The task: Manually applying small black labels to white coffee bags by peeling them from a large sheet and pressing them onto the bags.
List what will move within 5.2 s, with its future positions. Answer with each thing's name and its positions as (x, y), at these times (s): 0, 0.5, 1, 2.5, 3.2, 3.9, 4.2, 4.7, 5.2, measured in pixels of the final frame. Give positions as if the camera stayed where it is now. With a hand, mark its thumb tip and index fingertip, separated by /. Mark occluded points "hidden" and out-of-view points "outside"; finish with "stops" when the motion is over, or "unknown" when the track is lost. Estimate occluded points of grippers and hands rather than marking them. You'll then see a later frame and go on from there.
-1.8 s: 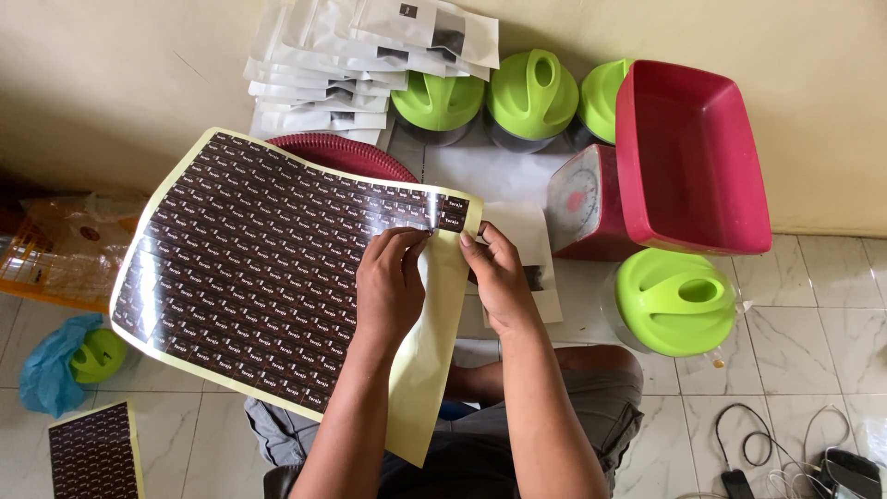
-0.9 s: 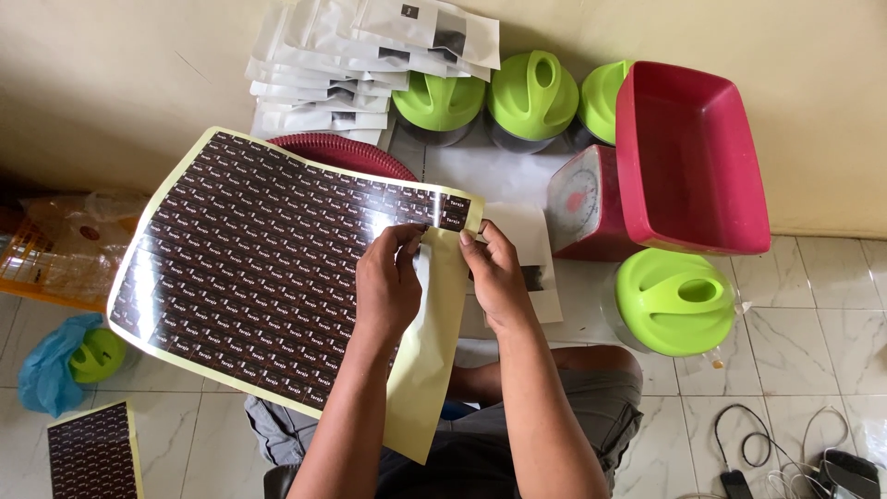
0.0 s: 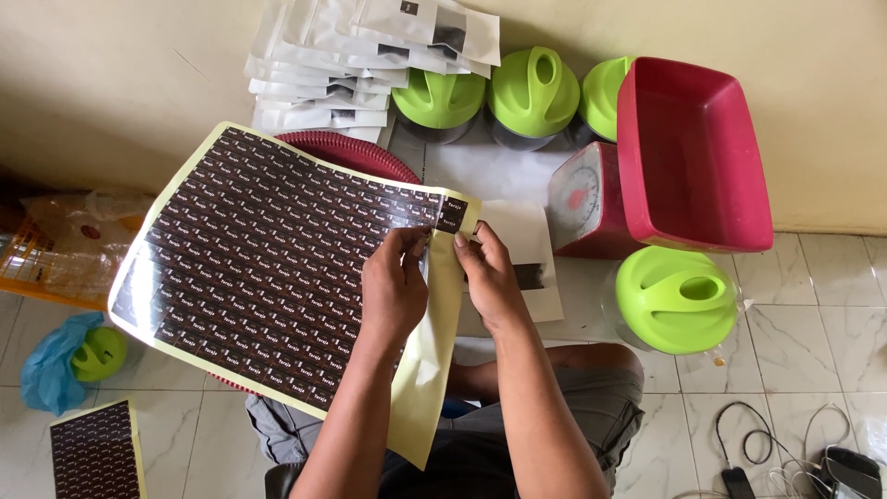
small black label: (449, 223) (454, 227) (456, 225) (400, 226) (427, 230) (452, 231) (456, 235) (510, 239) (547, 250)
left hand: (417, 242)/(423, 240) (422, 242)/(424, 241) (439, 241)/(423, 229) (384, 223)/(388, 224) (416, 227)/(414, 232) (466, 241)/(442, 229) (472, 249)/(444, 232) (491, 261)/(469, 236) (540, 301)/(507, 270)
right hand: (457, 231)/(445, 224) (435, 247)/(442, 217) (443, 241)/(452, 220) (443, 231)/(459, 207) (449, 245)/(441, 246) (472, 237)/(458, 237) (472, 241)/(459, 234) (517, 245)/(516, 239) (544, 265)/(555, 253)

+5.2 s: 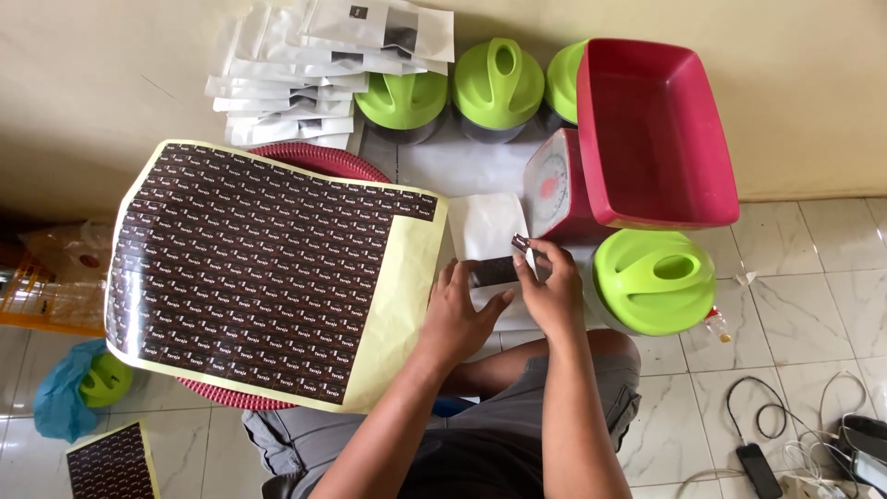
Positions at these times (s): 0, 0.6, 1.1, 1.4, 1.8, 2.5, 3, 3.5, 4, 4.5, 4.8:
small black label: (520, 243) (524, 238) (487, 246) (466, 256) (464, 250) (461, 255) stops
white coffee bag: (492, 255) (490, 241) (446, 246) (440, 246) (446, 248) (454, 253) stops
left hand: (511, 294)/(479, 266) (486, 267)/(445, 240) (438, 238)/(444, 237) (429, 237)/(439, 238) (434, 240)/(443, 240) (443, 242)/(451, 242) (446, 243)/(454, 242) (447, 240)/(450, 246) stops
right hand: (518, 258)/(529, 244) (529, 250)/(536, 240) (492, 254)/(492, 248) (475, 264)/(484, 239) (475, 260)/(478, 259) (471, 259)/(491, 239) (472, 260)/(498, 237) (469, 258)/(493, 237) (466, 258)/(489, 239) (467, 260)/(486, 243) (467, 261)/(484, 244)

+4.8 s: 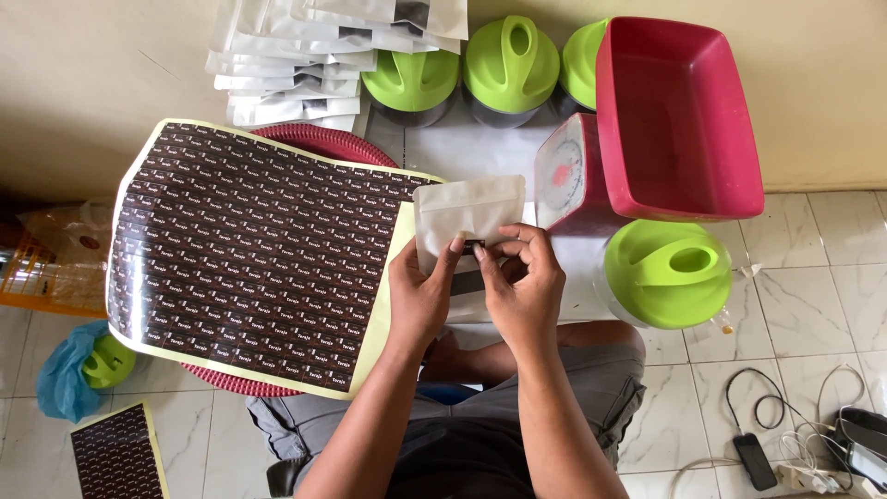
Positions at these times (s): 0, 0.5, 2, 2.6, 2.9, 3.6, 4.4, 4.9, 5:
small black label: (473, 245) (471, 245) (468, 244) (480, 278) stops
white coffee bag: (471, 248) (471, 248) (468, 245) (480, 272) stops
left hand: (464, 232)/(461, 239) (465, 230)/(460, 239) (440, 229)/(457, 235) (494, 256)/(480, 263) (487, 260)/(476, 262) (471, 259)/(470, 262) (465, 261)/(454, 265) (446, 250)/(437, 258) (462, 260)/(450, 260)
right hand: (479, 250)/(498, 232) (481, 250)/(501, 235) (479, 248)/(509, 220) (494, 244)/(498, 247) (494, 253)/(496, 255) (473, 264)/(482, 277) (474, 260)/(486, 266) (486, 255)/(492, 262) (482, 250)/(487, 256)

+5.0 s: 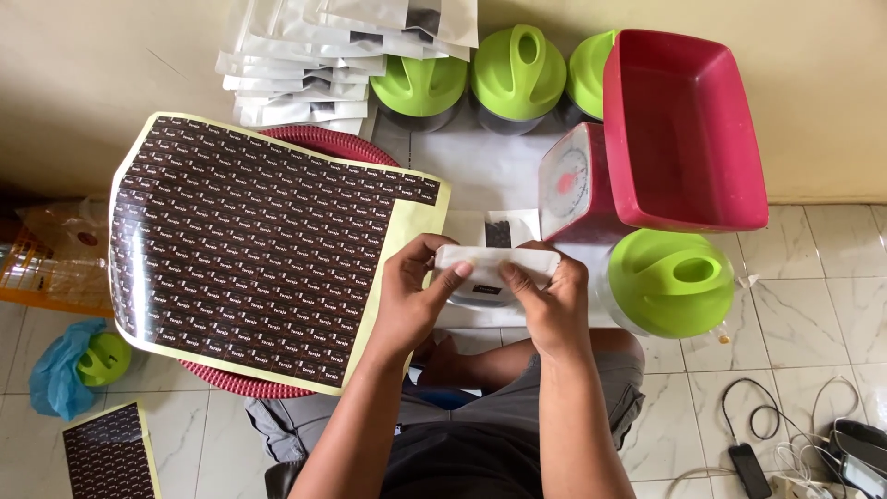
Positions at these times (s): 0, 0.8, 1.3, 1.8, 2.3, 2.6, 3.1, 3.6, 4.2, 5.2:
right hand: (492, 256)/(496, 262) (496, 261)/(503, 263) (521, 254)/(525, 267) (522, 250)/(525, 254) (509, 253)/(514, 258) (518, 254)/(521, 261) (508, 264)/(515, 271) (497, 264)/(509, 276) (488, 268)/(495, 282) (496, 261)/(503, 272)

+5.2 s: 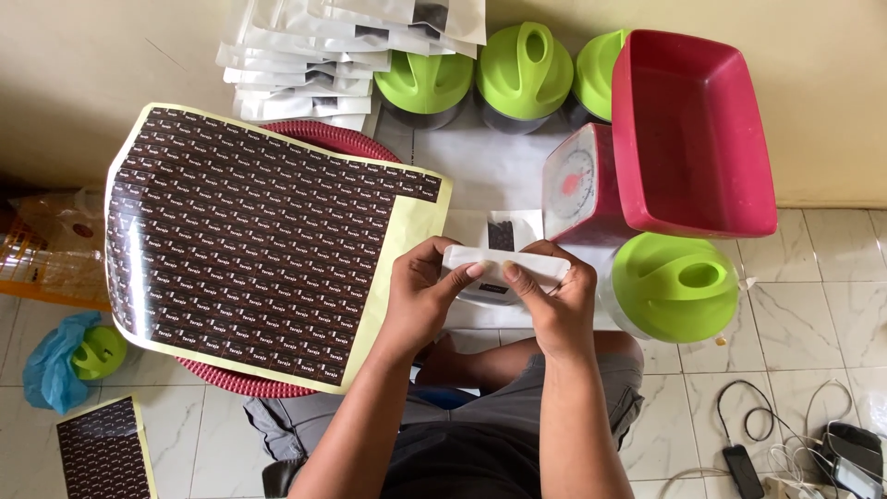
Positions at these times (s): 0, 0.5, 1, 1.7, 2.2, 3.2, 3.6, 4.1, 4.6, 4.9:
small black label: (493, 288) (494, 286) (488, 285) (491, 286) (487, 285) (492, 285) (484, 282) (487, 277) (487, 272) (484, 265)
white coffee bag: (496, 281) (498, 279) (492, 278) (494, 279) (490, 278) (494, 278) (487, 275) (489, 271) (489, 267) (486, 259)
left hand: (482, 268)/(470, 266) (488, 272)/(477, 262) (482, 269)/(473, 269) (486, 271)/(479, 273) (483, 267)/(477, 272) (483, 265)/(475, 268) (474, 265)/(466, 267) (460, 262)/(450, 265) (449, 244)/(449, 245) (479, 249)/(468, 239)
right hand: (502, 263)/(508, 274) (510, 263)/(514, 272) (502, 266)/(508, 277) (511, 261)/(510, 271) (496, 266)/(500, 272) (510, 259)/(510, 268) (522, 256)/(524, 269) (545, 249)/(544, 265) (521, 248)/(521, 258) (519, 237)/(520, 242)

